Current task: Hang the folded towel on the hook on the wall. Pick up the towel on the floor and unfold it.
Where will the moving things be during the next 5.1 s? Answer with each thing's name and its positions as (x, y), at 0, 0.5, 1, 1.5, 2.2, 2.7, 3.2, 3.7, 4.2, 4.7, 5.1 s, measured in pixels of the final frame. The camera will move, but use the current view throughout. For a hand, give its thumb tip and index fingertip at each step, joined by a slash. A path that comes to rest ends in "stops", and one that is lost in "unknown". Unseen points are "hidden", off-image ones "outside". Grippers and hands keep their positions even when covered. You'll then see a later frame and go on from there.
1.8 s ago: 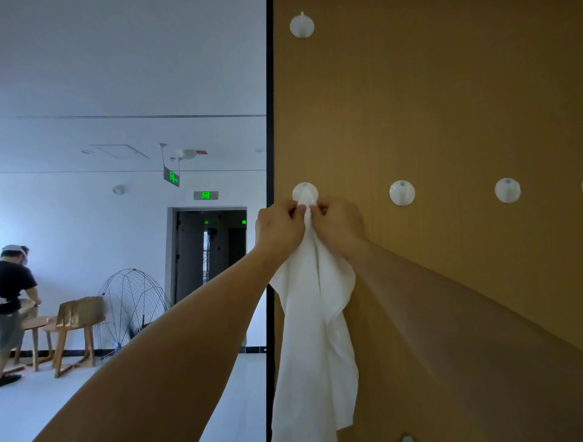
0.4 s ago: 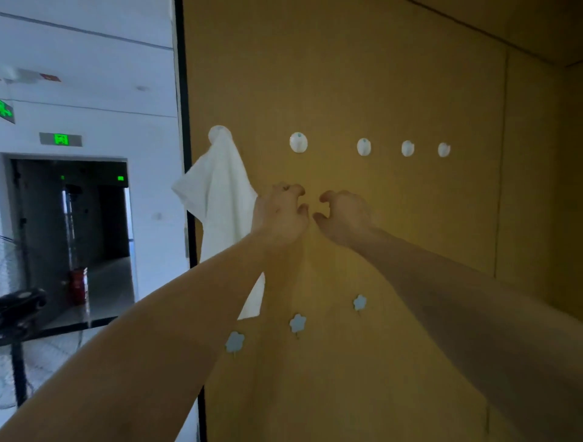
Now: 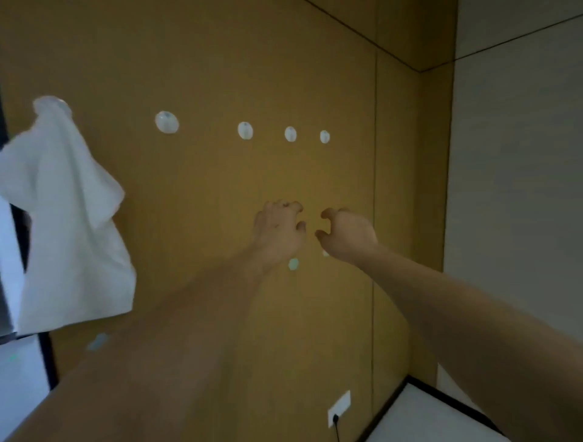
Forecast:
left hand: (303, 218)/(300, 205) (557, 283)/(549, 267) outside unknown
right hand: (317, 229)/(323, 213) (574, 300)/(578, 280) outside unknown

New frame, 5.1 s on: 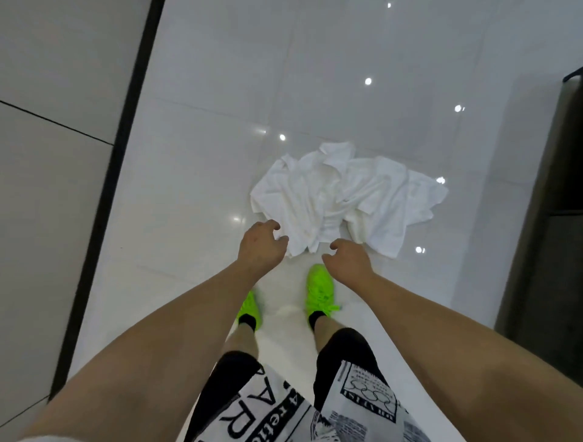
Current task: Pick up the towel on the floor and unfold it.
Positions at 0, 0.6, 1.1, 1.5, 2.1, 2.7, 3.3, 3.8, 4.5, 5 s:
white towel: (290, 200) (290, 200) (290, 200) (285, 197) (280, 196) (306, 88) hidden hidden hidden hidden
left hand: (284, 235)/(277, 227) (285, 241)/(280, 237) (280, 244)/(276, 242) (281, 237)/(277, 234) (265, 206)/(262, 196) outside unknown
right hand: (325, 254)/(332, 253) (305, 247)/(309, 246) (294, 258)/(297, 243) (297, 238)/(294, 237) (293, 195)/(292, 199) outside unknown

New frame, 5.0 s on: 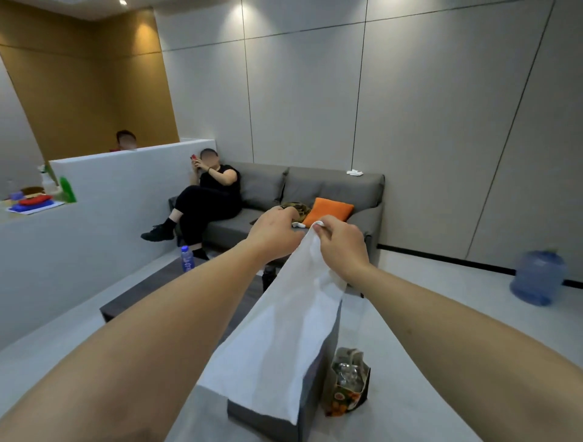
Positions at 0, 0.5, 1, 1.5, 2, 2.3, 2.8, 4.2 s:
white towel: (282, 333) (304, 273) (268, 268) (251, 234) (229, 242) (230, 253) (233, 261) (287, 315)
left hand: (305, 228)/(297, 222) (290, 205)/(286, 198) (282, 194)/(281, 199) (253, 188)/(259, 194) (209, 199)/(214, 207) (208, 191)/(209, 199) (187, 210)/(188, 213) (294, 339)/(297, 338)
right hand: (318, 222)/(315, 228) (294, 198)/(295, 206) (284, 187)/(289, 196) (277, 222)/(284, 222) (266, 195)/(266, 200) (251, 190)/(252, 197) (245, 212)/(245, 210) (336, 295)/(337, 299)

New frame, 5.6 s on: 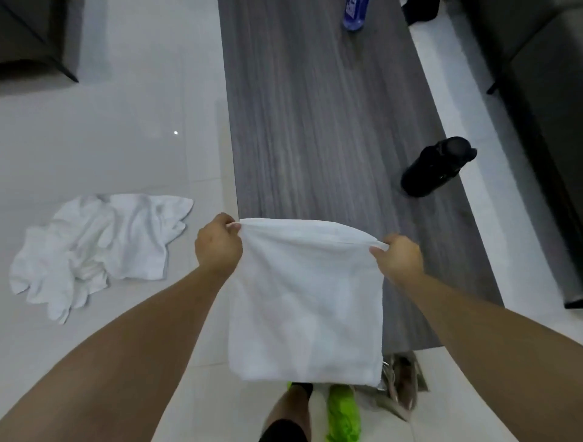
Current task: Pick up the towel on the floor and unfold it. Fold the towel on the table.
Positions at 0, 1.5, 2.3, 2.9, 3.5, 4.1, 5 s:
white towel: (308, 301) (316, 297) (312, 283) (311, 271) stops
left hand: (229, 222)/(232, 227) (274, 229)/(269, 220) (262, 207)/(262, 209) (264, 189)/(259, 196) (285, 216)/(280, 203) (305, 254)/(296, 229) (293, 368)/(301, 355)
right hand: (373, 247)/(378, 248) (365, 230)/(367, 220) (371, 219)/(370, 220) (373, 202)/(374, 209) (339, 227)/(344, 213) (316, 256)/(324, 231) (335, 368)/(323, 353)

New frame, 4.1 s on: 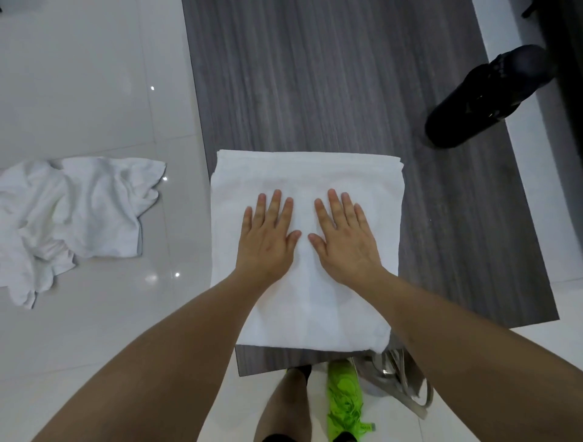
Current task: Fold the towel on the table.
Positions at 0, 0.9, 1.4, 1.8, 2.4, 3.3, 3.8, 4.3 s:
white towel: (307, 251) (307, 251) (311, 278) (327, 316) (137, 364) hidden hidden hidden
left hand: (298, 229)/(286, 195) (287, 368)/(296, 352) (269, 395)/(286, 376) (259, 428)/(287, 405) unknown
right hand: (313, 232)/(324, 197) (339, 368)/(324, 349) (371, 401)/(360, 376) (454, 432)/(444, 390) unknown

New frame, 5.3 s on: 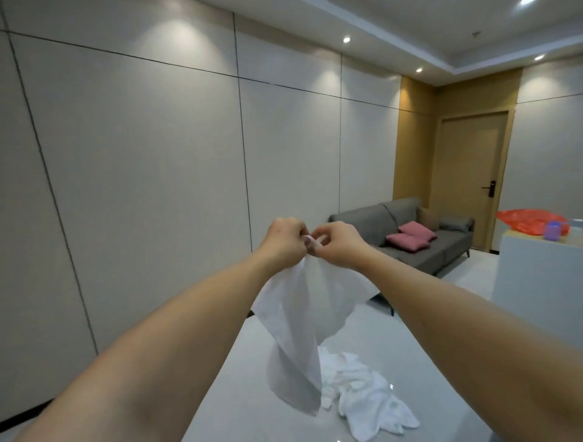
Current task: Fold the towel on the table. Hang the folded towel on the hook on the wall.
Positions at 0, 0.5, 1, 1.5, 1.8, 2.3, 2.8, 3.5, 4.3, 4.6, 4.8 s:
white towel: (305, 314) (113, 368) outside outside outside hidden hidden hidden hidden hidden hidden
left hand: (301, 237)/(306, 239) (105, 259)/(107, 263) outside outside unknown
right hand: (307, 246)/(311, 246) (119, 266)/(118, 270) outside outside outside unknown

